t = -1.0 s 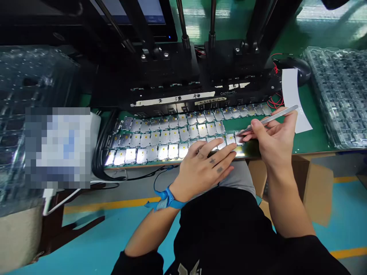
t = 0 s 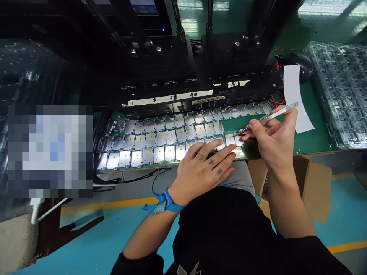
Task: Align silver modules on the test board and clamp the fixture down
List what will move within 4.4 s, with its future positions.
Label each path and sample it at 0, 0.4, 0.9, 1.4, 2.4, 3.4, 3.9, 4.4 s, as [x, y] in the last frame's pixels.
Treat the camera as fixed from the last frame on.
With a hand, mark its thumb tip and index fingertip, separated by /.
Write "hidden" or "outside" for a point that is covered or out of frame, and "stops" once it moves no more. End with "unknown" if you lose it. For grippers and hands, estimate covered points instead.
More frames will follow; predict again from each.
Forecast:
metal tweezers: [268, 118] [277, 122] [256, 153] [255, 152] [254, 152] [285, 117] [281, 116] [286, 116]
left hand: [232, 166]/[236, 154] [232, 167]/[236, 154] [210, 171]/[215, 168] [212, 169]/[213, 167] [211, 169]/[213, 167] [241, 166]/[244, 152] stops
right hand: [248, 120]/[270, 115] [259, 118]/[285, 117] [238, 154]/[265, 151] [235, 154]/[260, 151] [237, 151]/[261, 149] [262, 117]/[286, 116] [262, 117]/[284, 115] [264, 118]/[287, 116]

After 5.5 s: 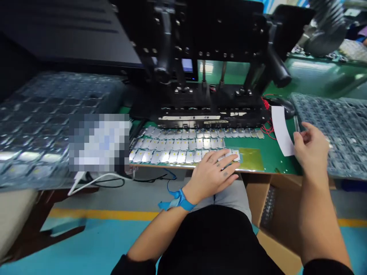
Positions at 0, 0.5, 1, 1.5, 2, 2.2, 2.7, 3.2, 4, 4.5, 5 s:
metal tweezers: [298, 128] [292, 142] [302, 154] hidden hidden hidden hidden hidden hidden hidden hidden
left hand: [237, 176]/[238, 165] [222, 177]/[229, 173] [212, 46]/[206, 85] [240, 61]/[225, 79] [248, 49]/[225, 68] [249, 49]/[223, 68] [248, 45]/[221, 68] [250, 38]/[220, 67] [228, 47]/[215, 65] [223, 53]/[214, 63] [221, 55]/[215, 57]

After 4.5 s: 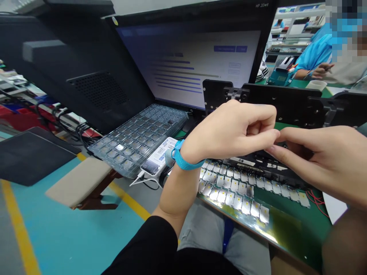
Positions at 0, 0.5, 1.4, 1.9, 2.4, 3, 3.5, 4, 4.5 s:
left hand: [271, 134]/[261, 142] [268, 136]/[263, 139] [261, 142]/[256, 146] [262, 143]/[255, 146] [262, 142]/[255, 149] [266, 141]/[261, 144] [259, 143]/[253, 148] [259, 143]/[252, 147] [262, 140]/[251, 147]
right hand: [269, 151]/[288, 160] [267, 150]/[285, 160] [269, 149]/[275, 155] [268, 149]/[272, 153] [267, 149]/[272, 154] [269, 148]/[277, 156] stops

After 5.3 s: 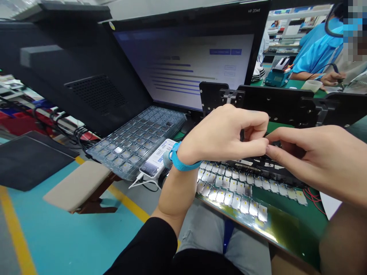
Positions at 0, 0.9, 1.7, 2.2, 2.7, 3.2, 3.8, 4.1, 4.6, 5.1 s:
left hand: [258, 141]/[248, 146] [254, 134]/[246, 139] [254, 134]/[243, 136] [268, 134]/[245, 138] [286, 132]/[244, 139] [267, 138]/[241, 141] [266, 137]/[240, 138] [268, 134]/[242, 138] [264, 133]/[239, 137] [287, 118]/[249, 125]
right hand: [264, 148]/[268, 154] [260, 150]/[267, 154] [258, 150]/[269, 156] [262, 143]/[282, 157] [259, 145]/[279, 155] [262, 150]/[276, 157] [264, 149]/[277, 155] [263, 151]/[280, 155] [262, 150]/[271, 154] [286, 126]/[266, 114]

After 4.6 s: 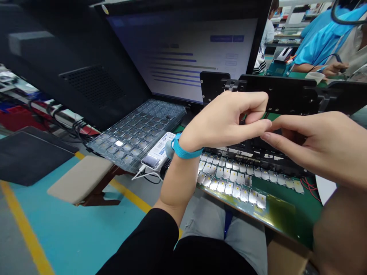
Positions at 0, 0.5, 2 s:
left hand: [266, 121]/[242, 124] [292, 102]/[252, 112] [275, 103]/[292, 54]
right hand: [264, 138]/[273, 143] [289, 113]/[269, 102] [290, 90]/[279, 80]

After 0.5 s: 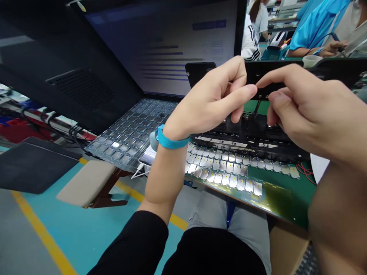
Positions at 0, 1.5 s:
left hand: [270, 83]/[235, 99] [260, 87]/[274, 33]
right hand: [274, 97]/[255, 88] [275, 74]/[266, 65]

